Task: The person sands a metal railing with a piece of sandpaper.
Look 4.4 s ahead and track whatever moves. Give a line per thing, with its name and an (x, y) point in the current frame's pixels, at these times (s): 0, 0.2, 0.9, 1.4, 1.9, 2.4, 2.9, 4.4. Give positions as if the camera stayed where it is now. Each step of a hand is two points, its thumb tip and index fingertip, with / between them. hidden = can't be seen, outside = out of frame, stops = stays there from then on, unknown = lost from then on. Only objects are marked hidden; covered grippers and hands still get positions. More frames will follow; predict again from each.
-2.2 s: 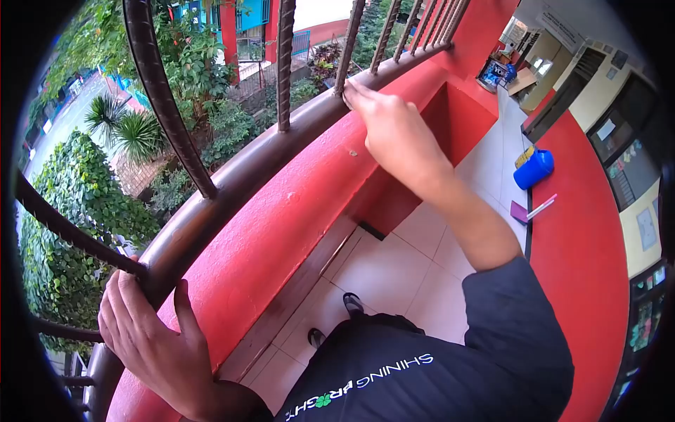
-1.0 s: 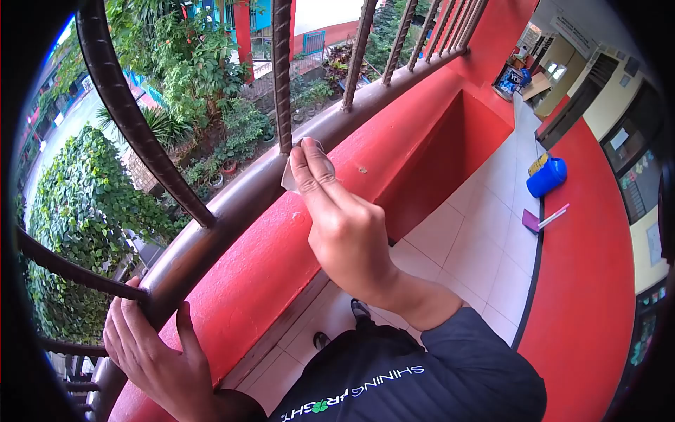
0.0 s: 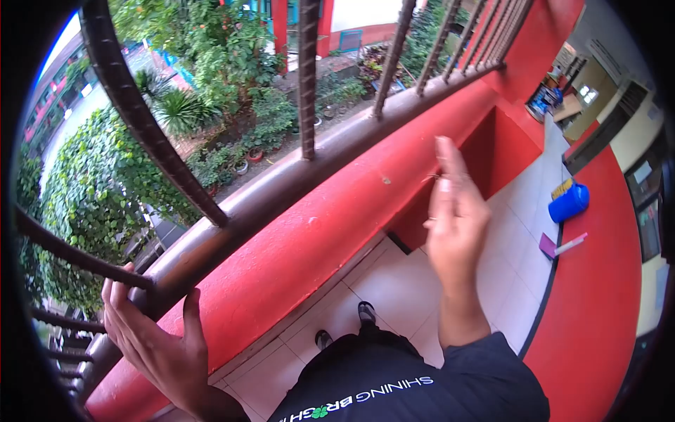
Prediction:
brown sandpaper piece: (438, 174) (481, 207) (345, 151) (386, 152) (365, 167) (362, 169) (406, 130) (379, 160)
left hand: (179, 294)/(125, 271) (169, 331)/(125, 334) (256, 195)/(203, 234) (253, 193)/(201, 231) (251, 191)/(199, 229) (249, 185)/(198, 235) (244, 185)/(198, 230) (107, 391)/(93, 392)
right hand: (441, 188)/(439, 142) (486, 202)/(486, 184) (367, 196)/(348, 145) (394, 149)/(384, 134) (377, 161)/(357, 142) (376, 169)/(356, 149) (411, 127)/(397, 109) (389, 160)/(372, 138)

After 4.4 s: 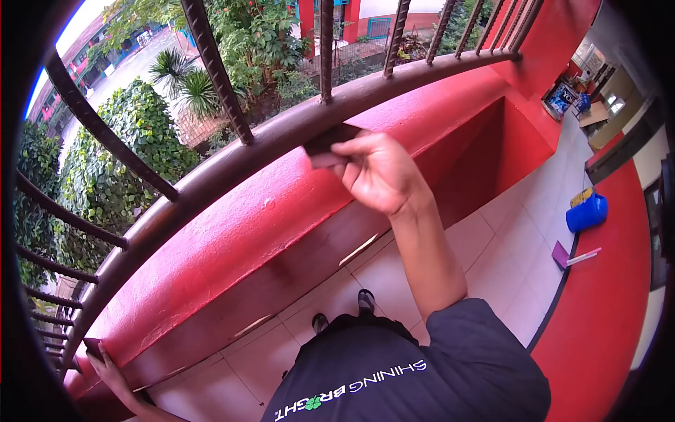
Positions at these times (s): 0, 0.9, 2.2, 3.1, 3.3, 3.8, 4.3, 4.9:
brown sandpaper piece: (330, 145) (289, 172) (348, 87) (444, 254) (456, 261) (459, 247) (470, 260) (443, 237)
brown sandpaper piece: (94, 349) (215, 287) (225, 224) hidden hidden hidden hidden hidden
left hand: (98, 345)/(86, 346) (203, 279)/(183, 270) (197, 200)/(202, 159) (291, 342)/(284, 341) (316, 378)/(315, 375) (335, 361)/(330, 350) (340, 337)/(339, 329) (344, 347)/(343, 338)
right hand: (340, 144)/(323, 122) (305, 171)/(290, 154) (371, 127)/(342, 86) (448, 261)/(446, 248) (459, 266)/(457, 256) (463, 250)/(460, 239) (473, 262)/(469, 253) (450, 238)/(442, 227)

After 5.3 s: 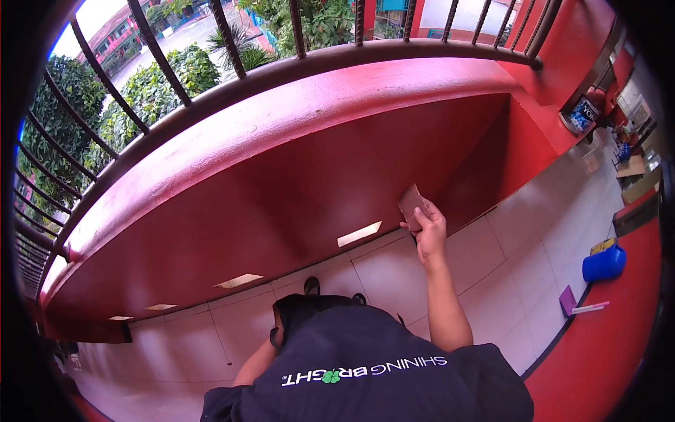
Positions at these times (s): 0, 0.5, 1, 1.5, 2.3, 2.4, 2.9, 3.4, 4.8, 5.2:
brown sandpaper piece: (412, 207) (411, 229) (409, 234) (405, 234) (364, 237) (373, 223) (397, 236) hidden hidden hidden
brown sandpaper piece: hidden hidden hidden hidden (349, 209) (355, 189) (324, 207) (319, 215) (331, 221) (337, 221)
left hand: (304, 315)/(307, 305) (293, 328)/(294, 318) (297, 323)/(296, 317) (280, 338)/(281, 330) (357, 219)/(355, 212) (363, 204)/(356, 189) (329, 213)/(331, 205) (321, 221)/(325, 212) (334, 230)/(339, 219) (343, 231)/(343, 219)
right hand: (417, 207)/(413, 196) (415, 231)/(412, 223) (415, 235)/(411, 227) (410, 238)/(406, 230) (359, 215)/(356, 209) (369, 195)/(365, 194) (404, 235)/(409, 231) (364, 312)/(369, 304) (372, 298)/(372, 294) (383, 302)/(381, 301)

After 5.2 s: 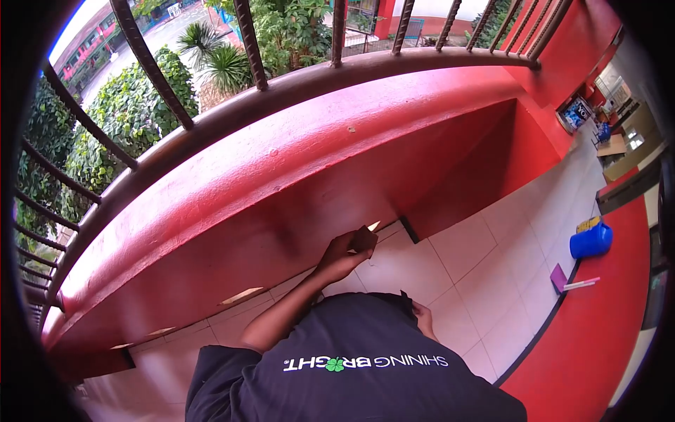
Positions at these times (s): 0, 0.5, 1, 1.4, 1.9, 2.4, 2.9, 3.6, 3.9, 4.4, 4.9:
brown sandpaper piece: (363, 241) (400, 231) (438, 74) (349, 66) (370, 52) (372, 66) (422, 68) (422, 81) (443, 77) (455, 56) (377, 88)
left hand: (371, 251)/(368, 236) (401, 242)/(396, 219) (171, 148)/(142, 133) (220, 139)/(182, 143) (226, 152)/(183, 139) (225, 147)/(180, 139) (224, 147)/(181, 135) (226, 152)/(179, 115) (206, 165)/(168, 120) (228, 159)/(180, 127) (230, 156)/(183, 128)
right hand: (403, 307)/(400, 306) (435, 247)/(415, 213) (437, 83)/(439, 69) (356, 85)/(351, 53) (380, 68)/(370, 44) (377, 89)/(384, 49) (398, 75)/(401, 78) (445, 65)/(430, 56) (457, 65)/(445, 59) (446, 68)/(457, 50) (386, 81)/(375, 69)

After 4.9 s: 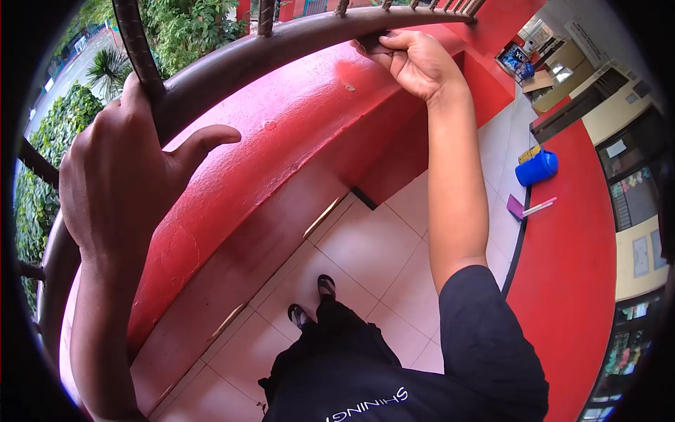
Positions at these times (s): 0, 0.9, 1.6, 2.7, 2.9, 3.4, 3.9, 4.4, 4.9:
brown sandpaper piece: (371, 43) (345, 52) (359, 52) (361, 41) (353, 45) (338, 51) (378, 36) (366, 42) (354, 43)
left hand: (229, 130)/(141, 108) (210, 124)/(140, 111) (204, 120)/(139, 113) (215, 128)/(144, 111) (216, 125)/(144, 109) (225, 126)/(145, 108) (220, 127)/(140, 104) (220, 122)/(140, 113) (223, 116)/(136, 107)
right hand: (384, 35)/(366, 24) (357, 47)/(338, 28) (372, 46)/(359, 33) (374, 39)/(365, 18) (368, 43)/(359, 16) (355, 45)/(338, 25) (391, 35)/(382, 17) (374, 38)/(358, 19) (368, 42)/(360, 21)

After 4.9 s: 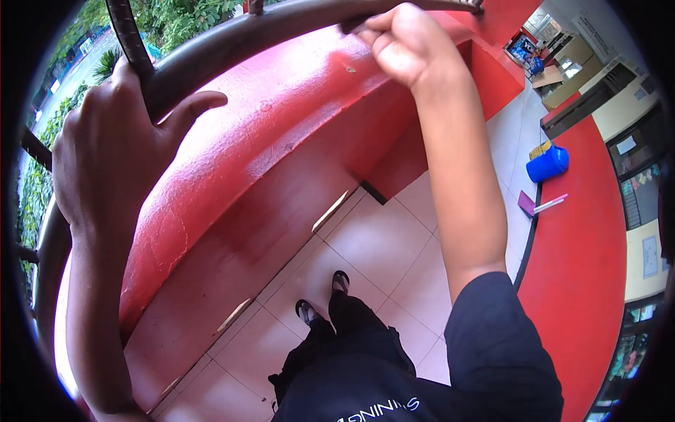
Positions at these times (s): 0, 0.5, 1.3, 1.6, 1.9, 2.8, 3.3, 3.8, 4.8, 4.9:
brown sandpaper piece: (354, 24) outside outside outside outside outside (485, 96) (426, 169) hidden hidden
left hand: (213, 93)/(128, 89) (214, 96)/(129, 95) (213, 102)/(116, 113) (211, 100)/(117, 112) (206, 100)/(117, 112) (212, 94)/(123, 102) (211, 96)/(120, 91) (204, 108)/(112, 106) (194, 70)/(122, 103) (201, 62)/(123, 111)
right hand: (369, 22)/(359, 2) (412, 20)/outside (359, 0)/outside (363, 18)/outside (377, 14)/outside (413, 6)/outside (481, 107)/(474, 90) (437, 172)/(428, 170) (430, 268)/(428, 269) (429, 316)/(428, 317)

